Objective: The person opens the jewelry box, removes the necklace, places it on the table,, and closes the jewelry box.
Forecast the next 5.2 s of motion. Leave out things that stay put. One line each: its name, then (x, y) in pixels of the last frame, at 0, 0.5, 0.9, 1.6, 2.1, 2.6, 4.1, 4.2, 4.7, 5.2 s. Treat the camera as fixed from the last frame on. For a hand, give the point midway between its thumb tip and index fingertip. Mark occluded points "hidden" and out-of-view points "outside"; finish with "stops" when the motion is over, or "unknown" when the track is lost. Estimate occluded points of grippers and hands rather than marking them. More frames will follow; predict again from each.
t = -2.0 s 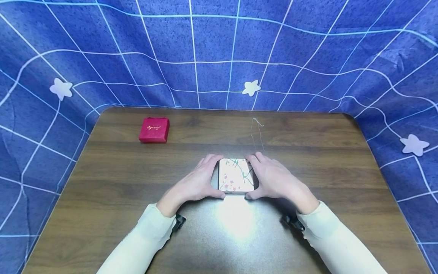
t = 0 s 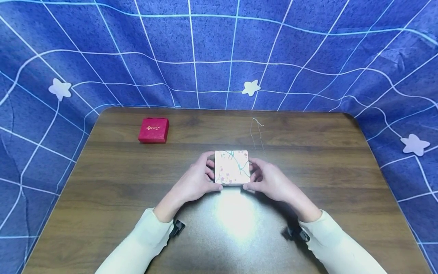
cream floral jewelry box: (232, 167) (229, 149) (227, 139) (224, 126) stops
left hand: (214, 169) (211, 156) (210, 145) (206, 128) (207, 126) (207, 127) (206, 130) (205, 131) (193, 134) (171, 132)
right hand: (241, 173) (238, 155) (235, 145) (231, 131) (230, 130) (230, 132) (238, 139) (239, 141) (242, 153) (243, 167)

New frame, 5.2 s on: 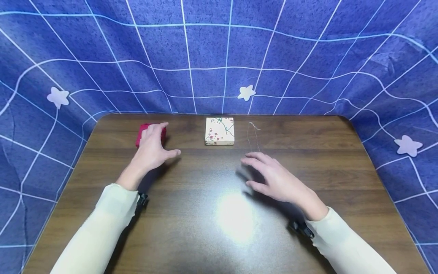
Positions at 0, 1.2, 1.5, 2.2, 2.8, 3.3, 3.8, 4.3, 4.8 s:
red box lid with gold lettering: (148, 132) (152, 135) (154, 135) (162, 138) (177, 145) (191, 153) (208, 162) (226, 172) (235, 177)
left hand: (168, 137) (149, 136) (149, 137) (155, 140) (170, 148) (183, 155) (200, 163) (216, 172) (226, 178)
right hand: (239, 171) (241, 184) (241, 185) (240, 183) (240, 182) (240, 180) (236, 176) (232, 174) (232, 178)

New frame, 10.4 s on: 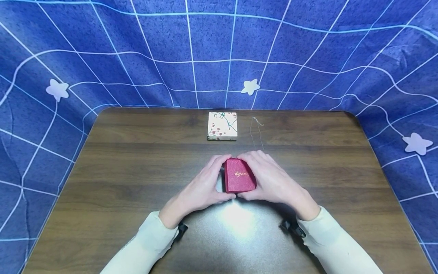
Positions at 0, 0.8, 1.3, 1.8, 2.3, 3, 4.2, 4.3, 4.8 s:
red box lid with gold lettering: (241, 175) (241, 174) (241, 174) (241, 173) (244, 172) (262, 169) (302, 162) (305, 162) (315, 165)
red jewelry box base: hidden hidden hidden hidden (226, 174) (236, 172) stops
right hand: (233, 177) (234, 176) (234, 177) (234, 175) (234, 175) (254, 171) (295, 164) (299, 164) (308, 167)

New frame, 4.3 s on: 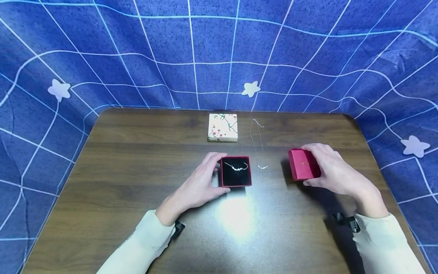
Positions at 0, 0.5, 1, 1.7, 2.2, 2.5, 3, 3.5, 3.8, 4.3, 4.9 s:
red box lid with gold lettering: (305, 164) (315, 166) (320, 169) stops
red jewelry box base: (236, 171) (236, 171) (236, 172) (236, 172) (236, 172) (237, 172) (238, 172) (239, 173) (239, 175) (239, 178) (237, 184)
black foam insert with silver necklace: (236, 171) (236, 171) (236, 171) (236, 172) (236, 171) (237, 172) (238, 171) (239, 173) (239, 174) (239, 177) (237, 184)
left hand: (223, 173) (223, 173) (223, 173) (223, 173) (223, 173) (224, 173) (225, 173) (226, 174) (226, 175) (226, 179) (224, 186)
right hand: (298, 166) (307, 169) (313, 171) (313, 172) (311, 169) (304, 164) (284, 165) (262, 170) (251, 174) (243, 180) (241, 184)

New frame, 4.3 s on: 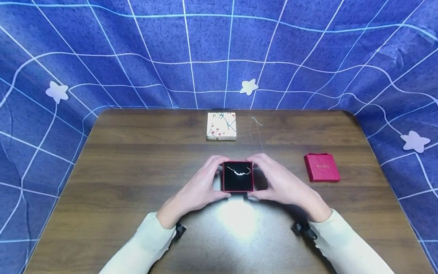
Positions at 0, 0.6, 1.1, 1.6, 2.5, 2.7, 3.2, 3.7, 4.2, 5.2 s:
red jewelry box base: (238, 177) (236, 182) (235, 185) stops
black foam insert with silver necklace: (238, 176) (236, 182) (235, 185) stops
left hand: (225, 178) (223, 184) stops
right hand: (242, 178) (240, 183) (240, 187) (239, 187) (237, 186) (238, 182) (240, 178) (240, 179) (240, 180) (239, 184)

